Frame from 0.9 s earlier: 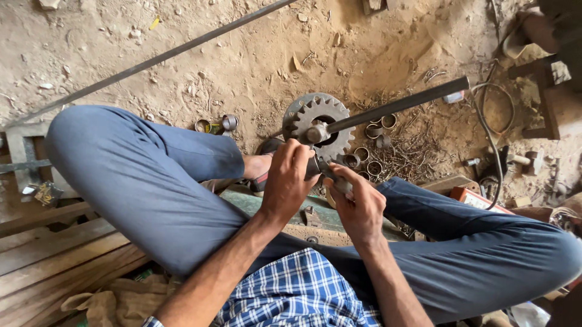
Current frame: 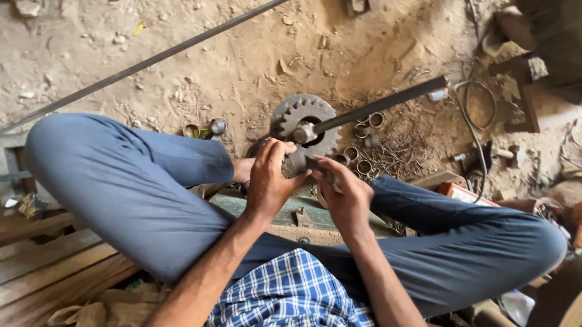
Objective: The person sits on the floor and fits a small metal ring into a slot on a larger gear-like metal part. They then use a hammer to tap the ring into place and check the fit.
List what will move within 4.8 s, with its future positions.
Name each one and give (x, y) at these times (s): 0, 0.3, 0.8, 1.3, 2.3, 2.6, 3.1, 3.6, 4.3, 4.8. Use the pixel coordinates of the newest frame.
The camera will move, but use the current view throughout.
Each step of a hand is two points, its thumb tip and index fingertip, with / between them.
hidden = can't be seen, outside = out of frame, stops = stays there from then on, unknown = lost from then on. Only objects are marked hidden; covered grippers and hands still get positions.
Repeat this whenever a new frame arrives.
small metal ring: (296, 163) (297, 160) (301, 158) (300, 156) (297, 151) (299, 151) (300, 152) (297, 153) (300, 153) (303, 151)
flat metal hand tool: (323, 171) (326, 170) (317, 159) (312, 156) (314, 150) (314, 155) (312, 154) (310, 158) (317, 155) (316, 152)
left hand: (309, 175)/(294, 150) (305, 175)/(297, 145) (302, 173)/(302, 141) (302, 170)/(300, 137) (303, 165)/(298, 134) (305, 169)/(297, 135) (309, 166)/(299, 132) (302, 170)/(299, 137) (302, 168)/(300, 135) (306, 168)/(305, 132)
right hand: (316, 174)/(324, 160) (323, 177)/(331, 161) (320, 183)/(320, 159) (318, 181)/(316, 157) (328, 183)/(322, 149) (326, 181)/(322, 155) (326, 190)/(319, 155) (319, 182)/(316, 158) (323, 180)/(322, 156) (327, 187)/(321, 152)

